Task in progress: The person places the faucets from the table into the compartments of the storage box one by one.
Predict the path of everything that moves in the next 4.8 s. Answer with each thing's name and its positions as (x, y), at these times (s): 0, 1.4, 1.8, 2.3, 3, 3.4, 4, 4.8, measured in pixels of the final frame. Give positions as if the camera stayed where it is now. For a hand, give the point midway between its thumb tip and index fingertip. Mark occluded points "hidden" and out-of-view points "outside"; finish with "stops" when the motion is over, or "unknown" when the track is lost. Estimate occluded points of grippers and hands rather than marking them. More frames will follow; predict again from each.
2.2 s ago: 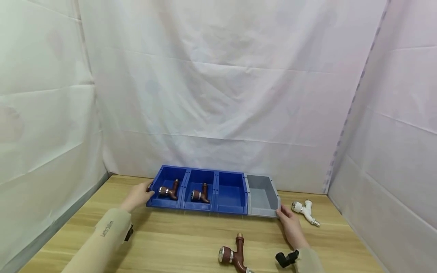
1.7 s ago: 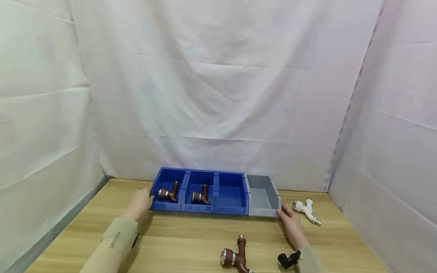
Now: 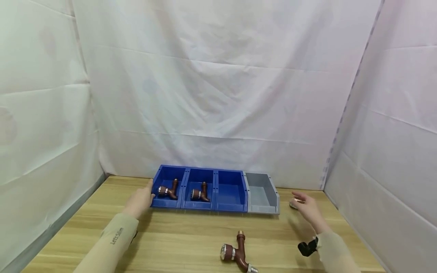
right hand: (292, 197) (233, 253) (232, 262) (231, 262) (234, 256) (237, 254) (241, 256) (240, 258)

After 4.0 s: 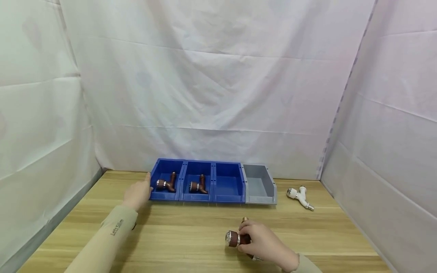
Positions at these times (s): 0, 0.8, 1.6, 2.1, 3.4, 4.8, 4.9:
brown faucet with chrome knob: (242, 240) (243, 240) (242, 240) (242, 240) (241, 235) (239, 230) (239, 230)
right hand: (239, 246) (238, 248) (238, 247) (237, 247) (236, 242) (235, 237) (235, 236)

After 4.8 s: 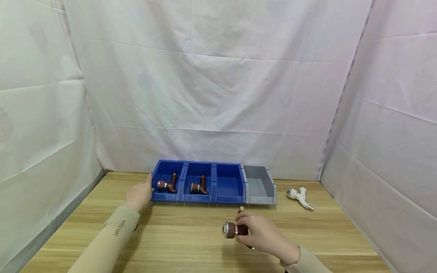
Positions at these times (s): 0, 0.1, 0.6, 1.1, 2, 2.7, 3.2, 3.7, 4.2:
brown faucet with chrome knob: (240, 230) (240, 230) (239, 227) (239, 225) (240, 222) (239, 218) (239, 218) (238, 217) (237, 214)
right hand: (235, 236) (235, 236) (235, 233) (235, 231) (235, 227) (234, 224) (234, 224) (233, 222) (233, 219)

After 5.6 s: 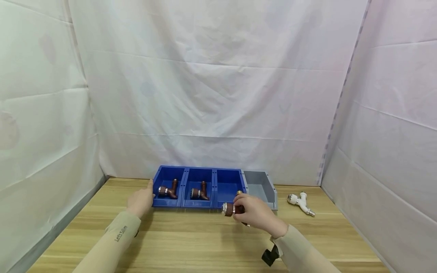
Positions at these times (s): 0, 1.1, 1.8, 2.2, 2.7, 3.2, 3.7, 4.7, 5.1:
brown faucet with chrome knob: (237, 209) (236, 200) (236, 196) (237, 194) (237, 192) (235, 188) (235, 186) (235, 183) (233, 181)
right hand: (233, 214) (232, 205) (232, 202) (233, 199) (233, 196) (232, 193) (232, 192) (233, 189) (230, 186)

